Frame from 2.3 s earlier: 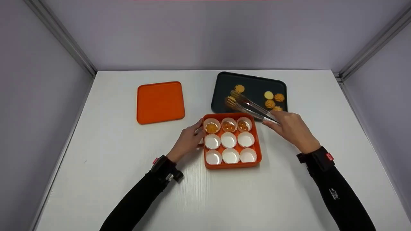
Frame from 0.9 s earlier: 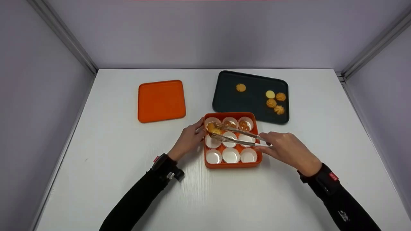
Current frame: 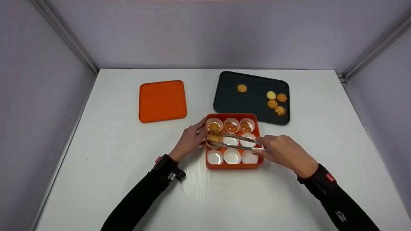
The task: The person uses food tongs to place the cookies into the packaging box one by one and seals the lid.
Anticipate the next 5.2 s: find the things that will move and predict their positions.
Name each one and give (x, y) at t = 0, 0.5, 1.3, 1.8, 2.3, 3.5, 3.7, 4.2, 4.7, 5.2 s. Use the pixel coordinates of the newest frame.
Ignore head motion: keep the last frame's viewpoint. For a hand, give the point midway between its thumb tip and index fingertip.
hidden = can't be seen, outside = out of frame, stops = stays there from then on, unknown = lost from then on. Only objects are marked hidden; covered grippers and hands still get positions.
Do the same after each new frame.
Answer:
metal food tongs: (236, 142) (236, 142) (253, 124) (276, 111) (289, 112) (284, 114) (284, 116) (280, 113) (276, 115) (275, 115)
golden swirl cookie: (272, 103) (272, 103) (272, 103) (272, 103) (272, 103) (268, 106) (267, 106) (259, 106) stops
right hand: (253, 150) (252, 150) (268, 136) (290, 125) (301, 125) (295, 129) (295, 130) (291, 127) (287, 128) (286, 128)

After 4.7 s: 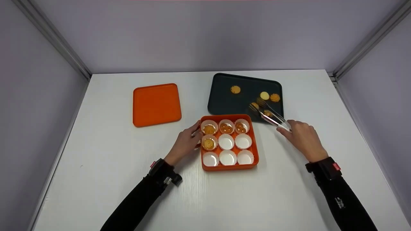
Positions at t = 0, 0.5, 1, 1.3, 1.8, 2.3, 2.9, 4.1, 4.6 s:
metal food tongs: (270, 116) (269, 116) (270, 114) (270, 113) (260, 126) (251, 139) (248, 143) (252, 133) (276, 115)
golden swirl cookie: (254, 107) (254, 107) (254, 105) (252, 104) (240, 116) (229, 131) (226, 139) (224, 143) (224, 143)
right hand: (281, 128) (280, 128) (282, 126) (284, 127) (277, 139) (269, 150) (266, 152) (269, 145) (289, 130)

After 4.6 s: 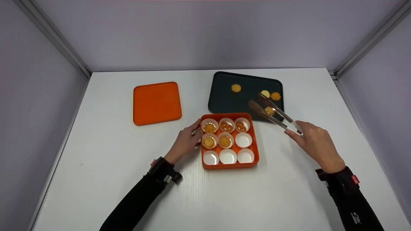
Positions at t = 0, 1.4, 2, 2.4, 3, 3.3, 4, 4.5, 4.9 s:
metal food tongs: (276, 114) (288, 119) (280, 115) (275, 114) (276, 115) (274, 115) (273, 114) stops
golden star-shaped cookie: (270, 111) (270, 111) (262, 108) (259, 106) (259, 106) (258, 106) stops
right hand: (290, 129) (299, 133) (290, 128) (287, 127) (287, 127) (286, 126) stops

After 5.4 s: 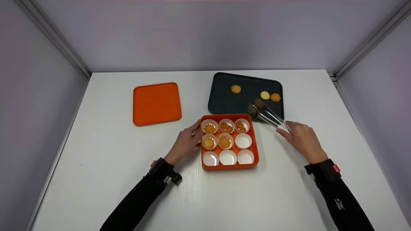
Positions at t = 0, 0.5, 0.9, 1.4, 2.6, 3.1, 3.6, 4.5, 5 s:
metal food tongs: (269, 116) (271, 120) (279, 118) (272, 117) stops
right hand: (280, 127) (284, 132) (289, 131) (282, 131) (284, 128) (285, 130) (284, 131) (285, 128) (287, 128)

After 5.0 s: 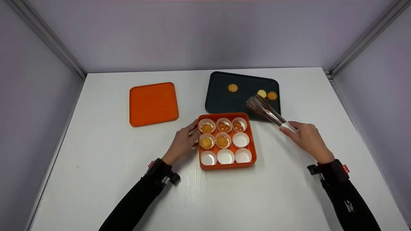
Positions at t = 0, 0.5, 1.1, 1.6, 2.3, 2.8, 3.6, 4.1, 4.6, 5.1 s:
metal food tongs: (270, 113) (270, 120) (267, 138) (265, 141) (263, 141) (261, 141) (269, 116) (287, 104) (282, 104) (278, 102)
golden star-shaped cookie: (254, 103) (249, 110) (240, 133) (241, 137) (241, 139) (239, 139) stops
right hand: (284, 126) (285, 133) (284, 147) (285, 148) (282, 148) (279, 148) (287, 130) (300, 116) (293, 117) (289, 115)

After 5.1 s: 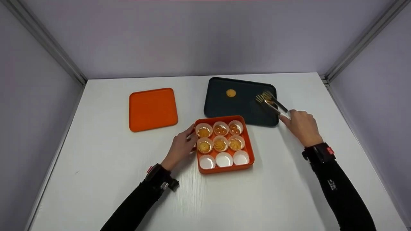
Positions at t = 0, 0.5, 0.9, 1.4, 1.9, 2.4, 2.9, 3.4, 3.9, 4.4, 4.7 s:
metal food tongs: (274, 106) (270, 107) (270, 109) (270, 109) (271, 113) (268, 115) (264, 122) (259, 132) (255, 138) (247, 144) (242, 150)
pale yellow round cookie: (261, 98) (258, 100) (257, 100) (257, 101) (256, 102) (252, 104) (244, 111) (237, 122) (230, 128) (223, 137) (218, 146)
right hand: (286, 118) (280, 119) (280, 121) (282, 121) (282, 124) (282, 129) (280, 137) (276, 147) (271, 150) (265, 155) (261, 161)

